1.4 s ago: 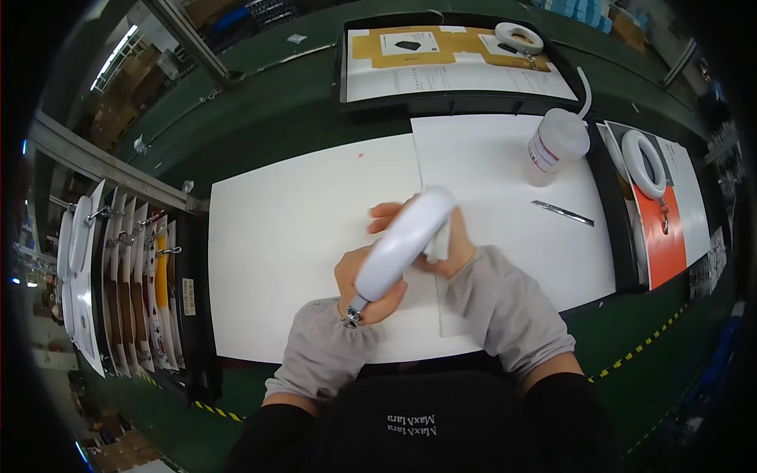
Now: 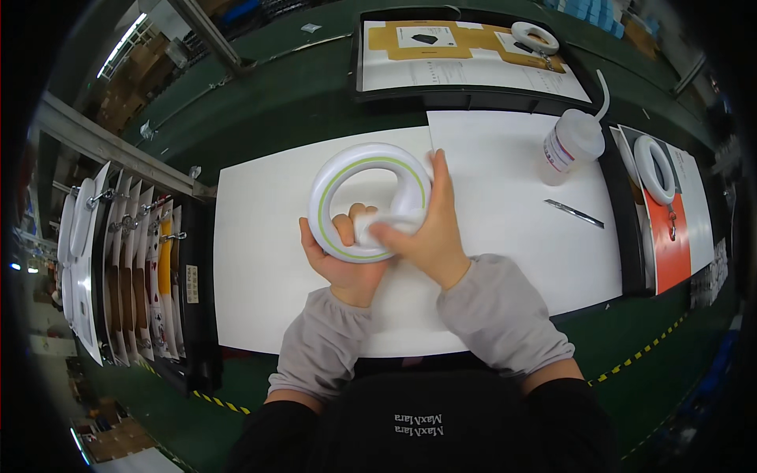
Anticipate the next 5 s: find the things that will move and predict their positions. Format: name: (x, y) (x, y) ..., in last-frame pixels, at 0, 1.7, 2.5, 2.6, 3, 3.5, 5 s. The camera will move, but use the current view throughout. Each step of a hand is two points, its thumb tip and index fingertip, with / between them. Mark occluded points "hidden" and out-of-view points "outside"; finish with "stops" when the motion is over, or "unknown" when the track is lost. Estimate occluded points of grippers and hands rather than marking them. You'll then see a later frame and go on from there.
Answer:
white ring-shaped retractable leash: (370, 202) (443, 219) (406, 249) (421, 247) (408, 231) (402, 243) (384, 190)
small white wiping cloth: (381, 228) (498, 171) (410, 189) (434, 180) (487, 171) (382, 225) (403, 210)
left hand: (307, 220)/(349, 246) (353, 200)/(416, 205) (356, 202)/(435, 202) (383, 212)/(435, 202) (365, 198)/(412, 185) (348, 214)/(416, 193) (367, 200)/(348, 184)
right hand: (376, 233)/(418, 162) (497, 161)/(465, 182) (409, 194)/(417, 201) (433, 179)/(436, 201) (491, 159)/(468, 177) (396, 238)/(395, 208) (391, 219)/(399, 201)

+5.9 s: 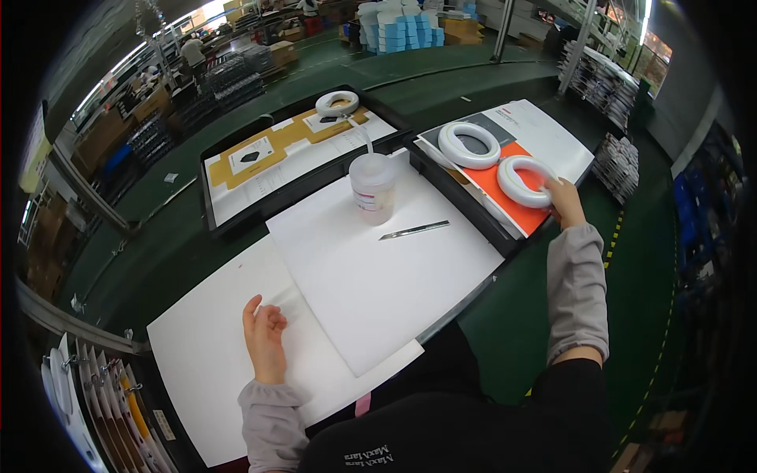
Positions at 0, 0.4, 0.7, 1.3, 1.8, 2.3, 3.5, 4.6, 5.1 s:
small white wiping cloth: hidden hidden (527, 167) (482, 214) (441, 252) stops
pair of white ring leashes: hidden hidden hidden hidden hidden hidden outside (360, 435) (332, 472)
left hand: (260, 308)/(262, 297) (264, 311)/(264, 299) (267, 308)/(268, 297) (97, 392)/(89, 382) unknown
right hand: (547, 185)/(543, 189) (540, 185)/(540, 191) (519, 169)/(520, 173) (385, 247)/(378, 231) (346, 287)/(337, 286) (345, 286)/(338, 284) (349, 444)/(301, 429) (353, 458)/(330, 458) (513, 276)/(494, 283)

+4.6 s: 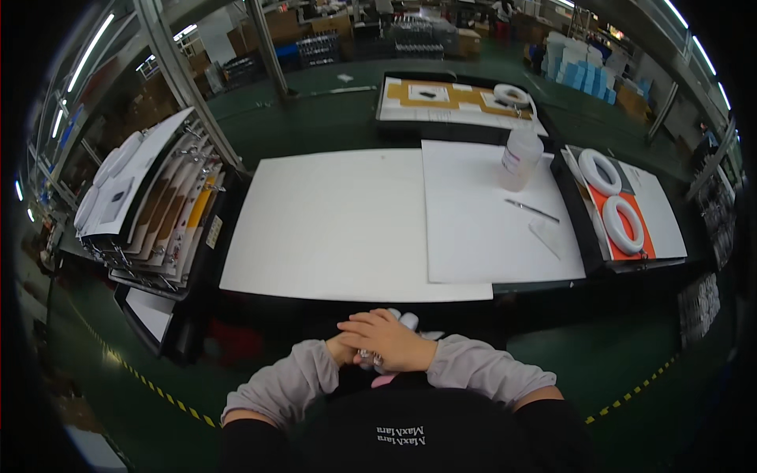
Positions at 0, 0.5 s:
pair of white ring leashes: (388, 336) (347, 339)
left hand: (380, 347)/(392, 332) (334, 360)/(334, 361)
right hand: (361, 357)/(344, 340) (587, 290)/(571, 283)

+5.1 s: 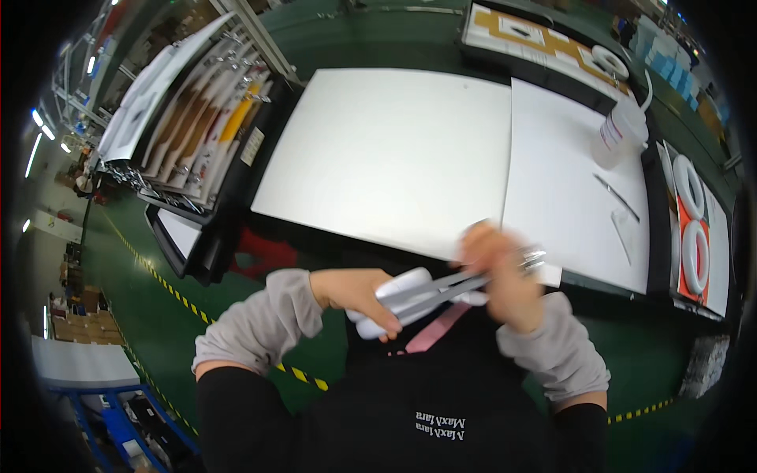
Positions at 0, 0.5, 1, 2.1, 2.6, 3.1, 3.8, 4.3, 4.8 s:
pair of white ring leashes: (393, 303) (338, 82) stops
pair of white ring leashes: hidden (139, 63) (139, 63) (139, 63) (171, 42) (125, 23) (419, 340) (360, 291) (347, 276)
pair of white ring leashes: hidden (106, 124) (106, 124) (102, 138) (95, 136) (95, 136) hidden hidden hidden
white printed cardboard sheet: (151, 92) (151, 92) (151, 92) (180, 120) (178, 104) (173, 126) stops
left hand: (395, 331)/(402, 325) (358, 118)/(355, 101) (254, 95)/(247, 56) (120, 133)/(112, 140) (201, 40)/(188, 50) (129, 36)/(161, 12) (442, 291)/(451, 301) (366, 308)/(369, 308) (339, 294)/(342, 293)
right hand: (500, 254)/(481, 274) (480, 138)/(476, 125) (485, 150)/(480, 145) (215, 101)/(213, 109) (226, 119)/(227, 118) (346, 171)/(336, 131) (413, 341)/(400, 305) (649, 268)/(621, 238) unknown

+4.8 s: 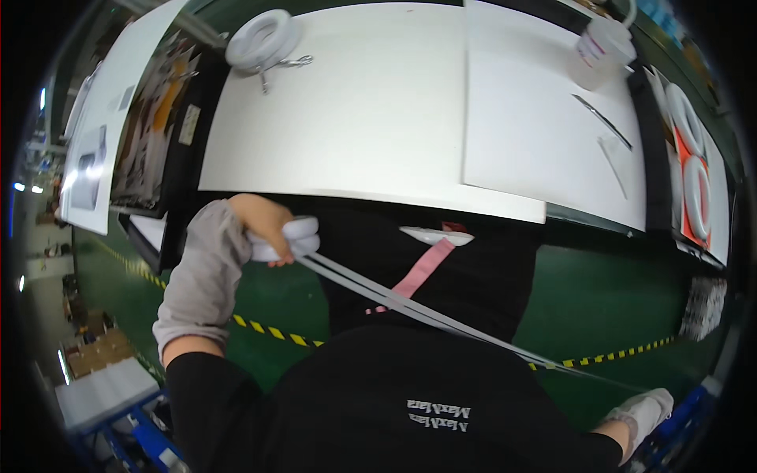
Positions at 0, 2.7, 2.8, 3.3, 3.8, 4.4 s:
pair of white ring leashes: (285, 239) (278, 269) (286, 267) (284, 267) (354, 275) (385, 3)
left hand: (287, 265)/(288, 262) (299, 288)/(291, 286) (304, 287)/(296, 284) (301, 294)/(293, 289) (374, 226)/(364, 281) (416, 45)/(389, 31)
right hand: (689, 334)/(691, 324) (474, 238)/(481, 236) (489, 239)/(495, 240) (580, 238)/(568, 248) (599, 206)/(577, 232) (502, 59)/(498, 51)

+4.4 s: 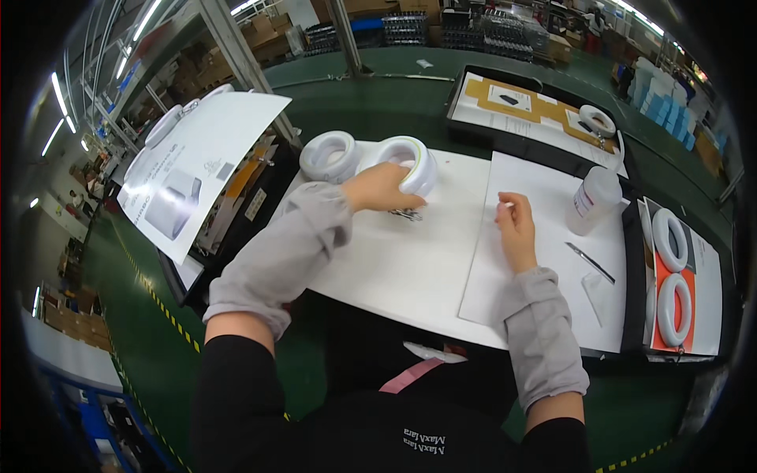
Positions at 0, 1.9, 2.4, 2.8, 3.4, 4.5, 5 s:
pair of white ring leashes: (405, 169) (384, 161) stops
pair of white ring leashes: hidden (106, 148) (147, 154) (165, 157) (160, 187) (393, 351) (335, 352)
white printed cardboard sheet: (195, 166) (440, 81) (519, 99) (534, 116) stops
left hand: (423, 205)/(413, 189) (121, 151)/(124, 151) (150, 171)/(151, 156) (143, 188)/(158, 169) (167, 230)/(175, 200) (398, 350)/(412, 347) (334, 369)/(334, 369)
right hand: (503, 206)/(502, 198) (548, 161)/(543, 147) (557, 125)/(546, 138) (500, 191)/(498, 203) (440, 253)/(436, 247) (369, 376)/(361, 355) (634, 370)/(622, 351)

